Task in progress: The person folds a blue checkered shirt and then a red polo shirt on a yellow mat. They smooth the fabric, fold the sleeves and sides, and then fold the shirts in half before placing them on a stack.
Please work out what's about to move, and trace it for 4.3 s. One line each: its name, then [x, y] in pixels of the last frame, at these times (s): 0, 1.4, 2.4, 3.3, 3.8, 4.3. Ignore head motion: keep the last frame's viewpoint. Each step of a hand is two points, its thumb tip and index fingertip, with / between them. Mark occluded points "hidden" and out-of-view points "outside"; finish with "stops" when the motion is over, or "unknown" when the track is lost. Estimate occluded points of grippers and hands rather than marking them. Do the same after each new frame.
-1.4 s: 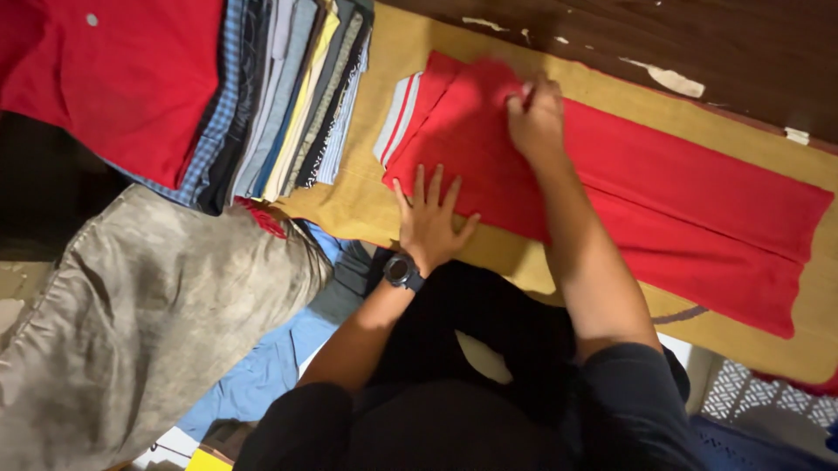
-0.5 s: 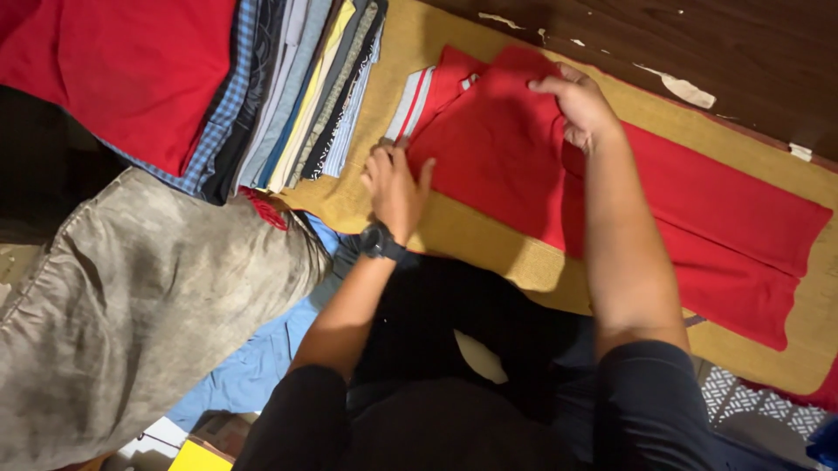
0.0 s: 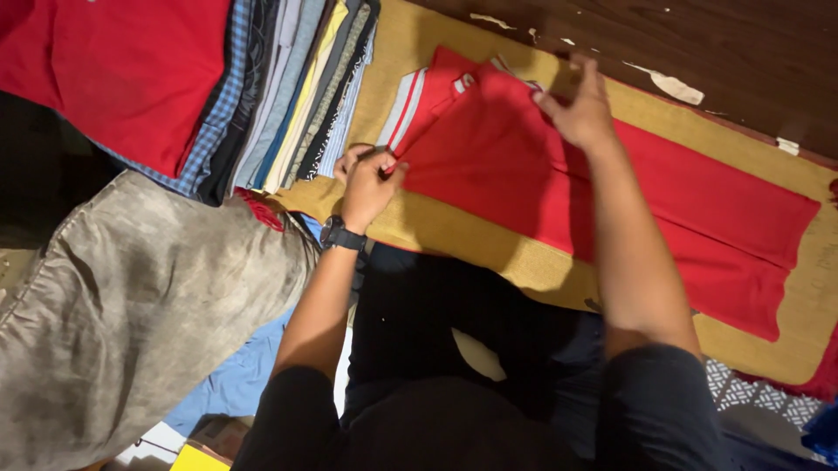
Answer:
left hand: [410, 165]/[396, 176] [393, 163]/[381, 143] [463, 206]/[446, 166] [478, 189]/[464, 150] [443, 152]/[430, 135] [441, 175]/[439, 173]
right hand: [536, 93]/[568, 62] [750, 319]/[788, 317] [656, 272]/[673, 245] [513, 123]/[515, 112] [518, 180]/[512, 181] [520, 182]/[511, 175]

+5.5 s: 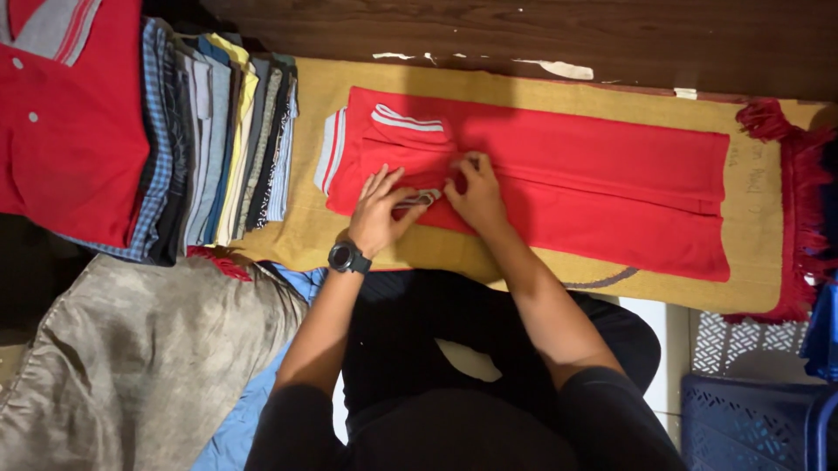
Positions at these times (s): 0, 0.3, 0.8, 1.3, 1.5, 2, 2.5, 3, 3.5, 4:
red polo shirt with striped collar and cuffs: [526, 183] [532, 177] [527, 175] [531, 176] [531, 174] [531, 169] [508, 172] [498, 171] stops
left hand: [425, 207]/[416, 191] [464, 189]/[467, 181] [484, 173]/[484, 170] [522, 205]/[529, 187] [515, 190]/[521, 176] [539, 232]/[552, 198] stops
right hand: [449, 179]/[452, 163] [557, 197]/[559, 174] [705, 225]/[718, 210] [698, 216]/[739, 206] [672, 226]/[721, 210] [645, 226]/[655, 199] [680, 192]/[705, 188] [659, 184]/[661, 170] [645, 224]/[652, 204] [627, 186]/[651, 160]

